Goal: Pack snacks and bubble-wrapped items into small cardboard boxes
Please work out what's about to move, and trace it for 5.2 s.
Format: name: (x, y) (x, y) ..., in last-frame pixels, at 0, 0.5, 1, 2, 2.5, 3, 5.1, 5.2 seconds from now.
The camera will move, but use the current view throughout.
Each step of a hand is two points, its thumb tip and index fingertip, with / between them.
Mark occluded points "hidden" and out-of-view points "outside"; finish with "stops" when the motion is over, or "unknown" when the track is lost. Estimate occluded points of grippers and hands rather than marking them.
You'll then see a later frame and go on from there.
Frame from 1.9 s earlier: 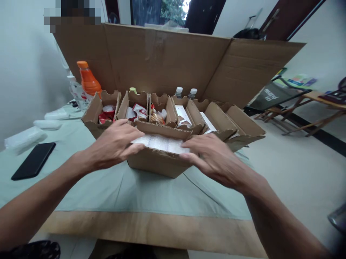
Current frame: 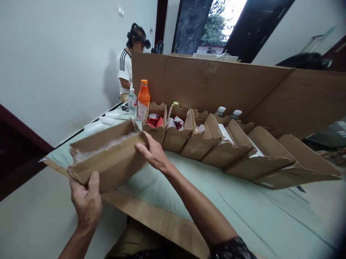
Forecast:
long bubble wrap sheet: (103, 147) (115, 138) hidden hidden hidden hidden (137, 115) (137, 115)
cardboard box with white and purple cartons: (108, 157) (117, 144) (123, 136) (135, 122) stops
bunch of bubble wrap pieces: hidden hidden hidden hidden hidden (323, 165) (192, 193) (191, 193)
left hand: (97, 172)/(84, 161) (121, 159)/(90, 146) unknown
right hand: (137, 144)/(138, 130) (151, 144)/(147, 139) (158, 130)/(155, 131) (259, 202)/(252, 195) (307, 169)/(300, 164) outside (224, 148)/(226, 144) (224, 152)/(229, 148)

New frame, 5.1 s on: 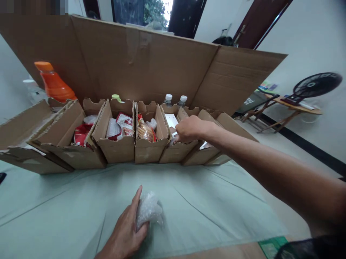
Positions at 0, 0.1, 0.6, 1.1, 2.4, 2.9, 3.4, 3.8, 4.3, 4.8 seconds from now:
long bubble wrap sheet: (46, 122) (46, 122) (46, 122) (46, 122) (46, 122) (46, 122) (46, 122) (46, 122) (18, 118) outside
bunch of bubble wrap pieces: (150, 210) (148, 211) (146, 210) (137, 219) (106, 212) (99, 216) (91, 231) (60, 255) (16, 244) outside
small bubble wrap roll: (112, 128) (112, 128) (112, 128) (112, 128) (111, 106) hidden hidden hidden hidden hidden
small bubble wrap roll: (90, 119) (90, 119) (90, 119) (90, 119) (90, 119) (90, 119) (84, 104) hidden hidden hidden
left hand: (140, 221)/(137, 187) (142, 222)/(139, 188) (140, 221)/(146, 201) (130, 236)/(134, 194) (101, 228)/(101, 203) (91, 230)/(96, 199) (83, 233)/(81, 215) outside/(46, 237) outside outside
right hand: (173, 143)/(175, 137) (174, 149)/(178, 142) (182, 138)/(180, 140) unknown

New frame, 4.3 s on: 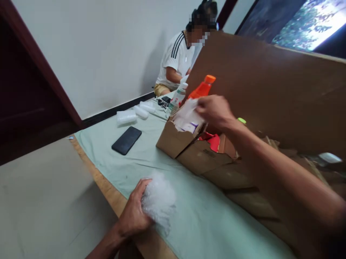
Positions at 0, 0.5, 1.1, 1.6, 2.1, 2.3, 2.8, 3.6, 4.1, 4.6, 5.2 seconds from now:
long bubble wrap sheet: (187, 115) (137, 144) (141, 154) (141, 154) (141, 154) (141, 154) (141, 154) (141, 154) (141, 154) (141, 154) (143, 151)
bunch of bubble wrap pieces: (159, 200) (92, 168) (145, 136) stops
left hand: (156, 208)/(154, 183) (96, 178)/(85, 158) (140, 145)/(148, 124) (149, 131)/(144, 123) (176, 202)/(180, 177) outside/(227, 250) outside outside/(242, 236) outside/(259, 244) outside outside/(175, 255)
right hand: (199, 105)/(196, 108) (143, 147)/(143, 141) (142, 170)/(143, 155) (162, 200)/(160, 187) outside outside outside outside outside unknown

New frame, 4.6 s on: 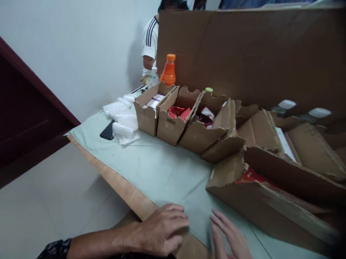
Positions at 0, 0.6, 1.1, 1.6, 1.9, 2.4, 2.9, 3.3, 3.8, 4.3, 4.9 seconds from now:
long bubble wrap sheet: (126, 135) (124, 132) (167, 188) (190, 207) (190, 215) (204, 228) (204, 228) (204, 228) (204, 228) (203, 247) (192, 240)
left hand: (180, 240)/(195, 227) (138, 201)/(146, 194) (163, 191)/(162, 182) (165, 188)/(162, 163) (182, 212)/(182, 209) (173, 191)/(178, 174) (181, 233)/(186, 206) (193, 254)/(206, 223) (177, 234)/(191, 219) (170, 223)/(182, 210) outside

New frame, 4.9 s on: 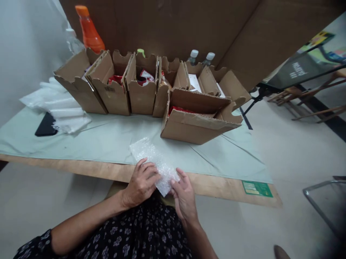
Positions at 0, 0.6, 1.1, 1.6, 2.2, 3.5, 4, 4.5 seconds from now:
long bubble wrap sheet: (154, 165) (146, 156) (144, 157) (145, 155) (149, 156) (210, 106) (194, 115) (183, 121)
left hand: (155, 179)/(163, 176) (137, 166)/(135, 152) (138, 169)/(143, 164) (140, 160)/(141, 154) (134, 163)/(132, 154) (177, 125)/(185, 123) (179, 125)/(183, 124) (165, 129)/(159, 107)
right hand: (173, 177)/(177, 168) (157, 164)/(158, 151) (154, 164)/(150, 163) (152, 159)/(148, 156) (156, 156)/(154, 157) (222, 102)/(215, 103) unknown

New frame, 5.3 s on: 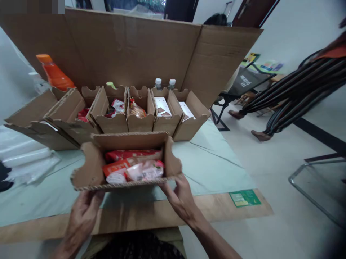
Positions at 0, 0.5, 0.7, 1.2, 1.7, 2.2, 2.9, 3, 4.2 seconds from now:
long bubble wrap sheet: (117, 178) (168, 185) (206, 170) hidden hidden hidden hidden hidden hidden
cardboard box with red and pink snack packets: (130, 164) (190, 172) (222, 161) (226, 144) (223, 123) (210, 111) stops
cardboard box with white and brown carton: (190, 115) (190, 115) (190, 115) (190, 115) (190, 115) (190, 115) (221, 172) (222, 176) (158, 140)
left hand: (103, 185)/(103, 178) (155, 205)/(149, 179) (194, 205)/(191, 170) (174, 185)/(184, 179) (165, 181)/(173, 177) (163, 182)/(173, 178) (165, 176)/(164, 156) (172, 176)/(169, 153) (140, 156)/(137, 138)
right hand: (161, 178)/(159, 168) (222, 187)/(214, 173) (267, 161)/(251, 146) (242, 166)/(234, 152) (222, 141)/(222, 137) (219, 131)/(222, 125) (262, 221)/(265, 202) (268, 228)/(288, 208) (153, 145)/(140, 133)

